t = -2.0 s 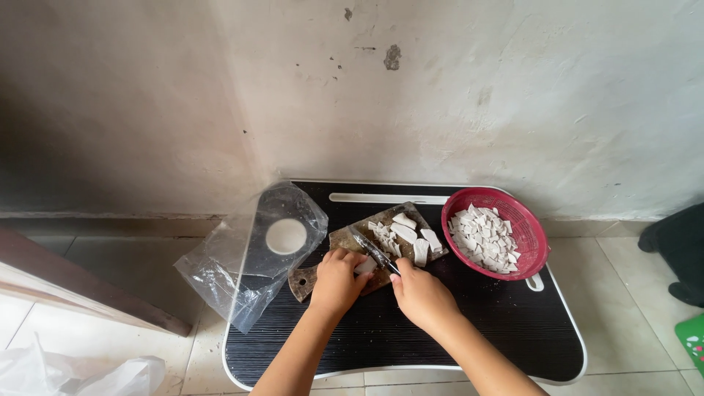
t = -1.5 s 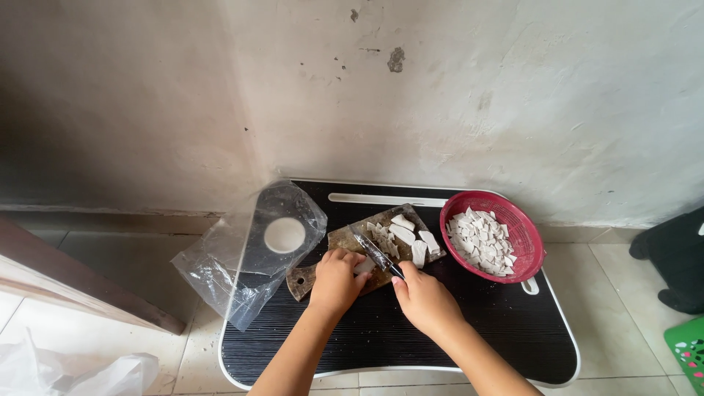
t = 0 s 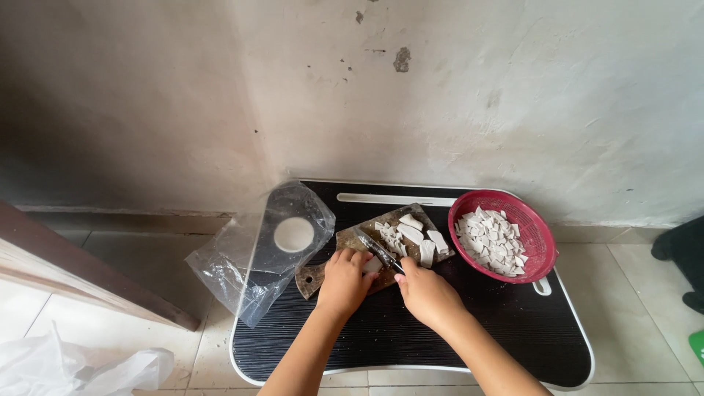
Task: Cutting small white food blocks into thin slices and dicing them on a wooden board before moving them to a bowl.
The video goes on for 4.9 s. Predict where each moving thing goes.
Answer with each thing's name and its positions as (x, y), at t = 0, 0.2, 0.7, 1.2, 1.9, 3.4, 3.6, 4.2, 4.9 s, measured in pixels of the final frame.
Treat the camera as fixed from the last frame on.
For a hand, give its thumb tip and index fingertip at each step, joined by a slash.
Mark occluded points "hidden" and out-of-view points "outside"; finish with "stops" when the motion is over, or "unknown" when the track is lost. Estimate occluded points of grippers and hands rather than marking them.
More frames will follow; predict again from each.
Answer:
black-handled kitchen knife: (381, 253) (381, 250) (393, 237) (394, 236) (393, 235) (380, 254) (373, 247) (382, 254) (380, 253)
small white food block: (372, 266) (371, 265) (376, 262) (382, 254) (378, 250) (369, 266) stops
left hand: (375, 276)/(367, 258) (375, 276)/(364, 257) (386, 272)/(373, 253) (382, 261)/(376, 250) (378, 251)/(378, 236) (373, 275)/(366, 259) stops
right hand: (400, 277)/(404, 274) (402, 276)/(403, 272) (414, 264)/(415, 259) (416, 265)/(418, 255) (415, 264)/(417, 253) (398, 280)/(406, 282) (393, 276)/(400, 276) (399, 279)/(408, 281) (400, 281)/(409, 283)

